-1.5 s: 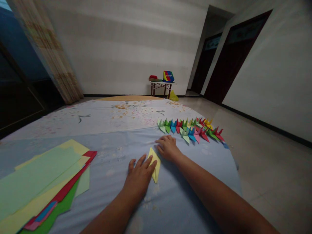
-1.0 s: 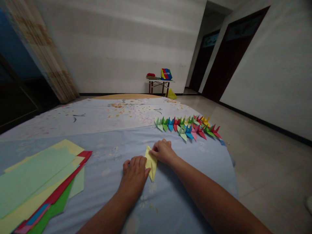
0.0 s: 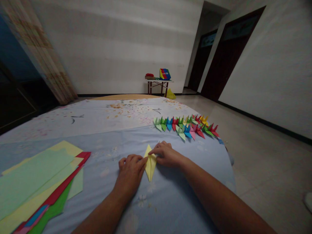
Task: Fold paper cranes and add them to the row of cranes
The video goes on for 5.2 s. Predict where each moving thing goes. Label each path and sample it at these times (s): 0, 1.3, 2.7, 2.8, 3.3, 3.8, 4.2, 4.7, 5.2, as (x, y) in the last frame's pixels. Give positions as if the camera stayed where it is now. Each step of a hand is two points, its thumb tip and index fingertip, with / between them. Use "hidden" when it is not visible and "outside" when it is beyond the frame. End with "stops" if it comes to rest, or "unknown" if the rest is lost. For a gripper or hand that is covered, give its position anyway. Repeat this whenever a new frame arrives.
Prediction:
pale yellow partly folded paper crane: (150, 162) (146, 155) (147, 159) stops
left hand: (144, 165)/(149, 160) (141, 163)/(144, 160) (145, 167)/(145, 167) (145, 167)/(145, 167) (145, 167)/(145, 167) (145, 166)/(146, 167) (144, 164)/(145, 167) (143, 164)/(144, 164) (140, 173)/(148, 167)
right hand: (157, 159)/(149, 155) (150, 159)/(148, 158) (150, 167)/(151, 164) (150, 167)/(151, 163) (150, 166)/(151, 163) (150, 162)/(150, 162) stops

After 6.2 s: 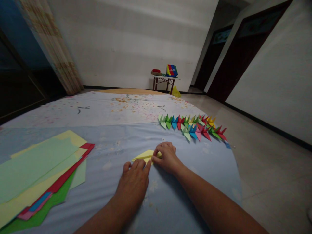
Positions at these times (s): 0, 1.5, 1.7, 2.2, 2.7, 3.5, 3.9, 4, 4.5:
left hand: (145, 174)/(153, 163) (144, 175)/(152, 164) (145, 174)/(153, 163) (142, 166)/(146, 163) (145, 161)/(144, 158) (149, 166)/(151, 167) (150, 169)/(154, 169) (151, 169)/(154, 168) (151, 165)/(152, 166)
right hand: (153, 159)/(154, 157) (161, 155)/(160, 152) (161, 156)/(156, 149) (161, 158)/(155, 157) (152, 160)/(149, 158) (157, 164)/(156, 162) (157, 167)/(156, 165) (157, 168)/(156, 165) (157, 162)/(156, 163)

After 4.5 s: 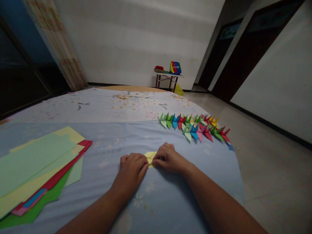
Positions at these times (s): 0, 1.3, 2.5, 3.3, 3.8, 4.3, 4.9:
left hand: (148, 165)/(149, 167) (146, 172)/(152, 168) (143, 173)/(151, 169) (144, 169)/(147, 167) (142, 162)/(143, 159) (141, 162)/(143, 162) (147, 173)/(147, 173)
right hand: (154, 163)/(154, 163) (153, 161)/(155, 159) (155, 160)/(158, 143) (157, 157)/(157, 148) (158, 160)/(158, 154) (154, 162)/(151, 154) (154, 173)/(151, 170)

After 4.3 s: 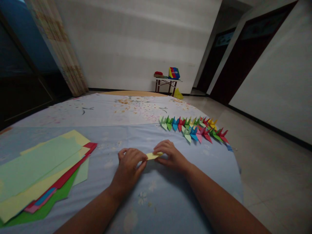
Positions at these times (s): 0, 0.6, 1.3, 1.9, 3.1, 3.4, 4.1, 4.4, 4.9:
pale yellow partly folded paper crane: (152, 156) (152, 163) (151, 158) (149, 160) (150, 159) stops
left hand: (145, 161)/(147, 161) (150, 173)/(150, 172) (148, 166)/(151, 165) (147, 169)/(150, 170) (148, 165)/(147, 169) (148, 164)/(146, 168) (147, 164)/(146, 165) stops
right hand: (156, 161)/(154, 154) (156, 172)/(154, 169) (155, 163)/(153, 162) (155, 168)/(152, 168) (153, 163)/(155, 163) (153, 162)/(155, 162) (153, 162)/(155, 159) (154, 163)/(156, 152) (159, 161)/(160, 147)

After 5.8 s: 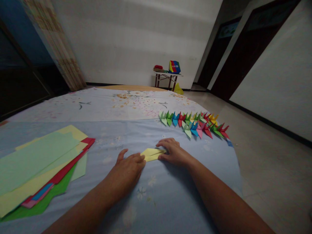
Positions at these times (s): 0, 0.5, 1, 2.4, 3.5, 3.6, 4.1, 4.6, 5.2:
left hand: (141, 168)/(149, 167) (148, 165)/(148, 162) (146, 162)/(151, 156) (146, 161)/(146, 162) (147, 165)/(149, 166) (146, 166)/(148, 168) (146, 166)/(148, 168) (140, 167)/(146, 168) (144, 162)/(146, 160)
right hand: (158, 158)/(156, 147) (154, 159)/(152, 147) (160, 157)/(152, 151) (152, 155)/(153, 156) (155, 155)/(155, 153) (155, 155)/(156, 153) (152, 153)/(155, 143) (159, 153)/(162, 145) (152, 159)/(152, 147)

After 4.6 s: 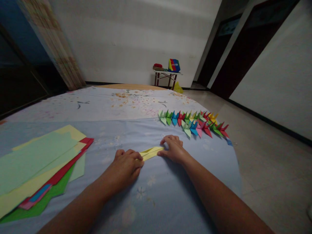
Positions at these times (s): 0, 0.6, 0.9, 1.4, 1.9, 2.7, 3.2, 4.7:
pale yellow partly folded paper crane: (150, 153) (150, 153) (149, 153) (147, 144) (150, 142) (152, 139) (149, 138) (151, 142)
left hand: (139, 167)/(145, 168) (143, 162)/(146, 160) (143, 152)/(145, 151) (145, 144)/(144, 147) (150, 145)/(149, 143) (153, 144)/(153, 144) (151, 146)/(152, 145) (148, 147)/(151, 145)
right hand: (159, 153)/(161, 145) (151, 159)/(151, 147) (151, 159)/(152, 148) (155, 144)/(164, 126) (153, 142)/(154, 144) (157, 141)/(156, 140) (153, 145)/(154, 146) (155, 143)/(153, 143)

